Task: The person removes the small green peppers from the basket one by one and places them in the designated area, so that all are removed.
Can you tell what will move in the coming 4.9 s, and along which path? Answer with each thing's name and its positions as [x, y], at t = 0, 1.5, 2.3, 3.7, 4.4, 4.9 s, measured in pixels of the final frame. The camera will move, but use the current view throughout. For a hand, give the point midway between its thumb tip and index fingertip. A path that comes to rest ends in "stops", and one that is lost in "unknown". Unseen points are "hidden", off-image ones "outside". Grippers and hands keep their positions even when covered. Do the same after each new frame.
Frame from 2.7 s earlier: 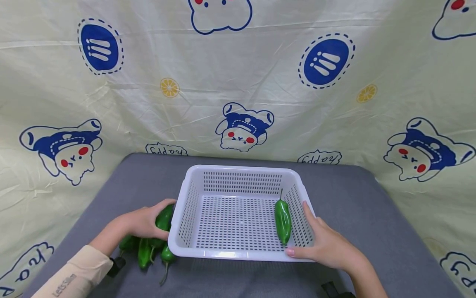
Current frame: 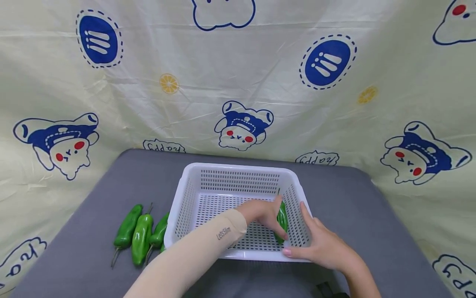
small green pepper: [282, 221] [268, 228] [267, 227] [250, 226] [228, 217] [208, 199]
left hand: [293, 217] [279, 227] [277, 228] [261, 225] [240, 216] [224, 198]

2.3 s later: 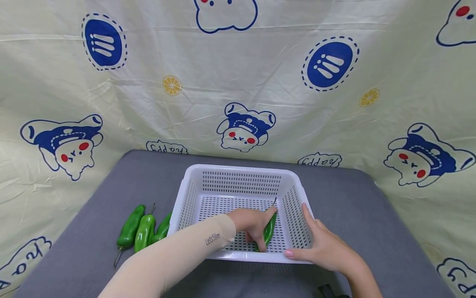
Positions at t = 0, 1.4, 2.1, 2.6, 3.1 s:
small green pepper: [269, 228] [252, 227] [230, 217] [210, 200] [168, 193]
left hand: [279, 230] [262, 227] [241, 217] [225, 199] [184, 192]

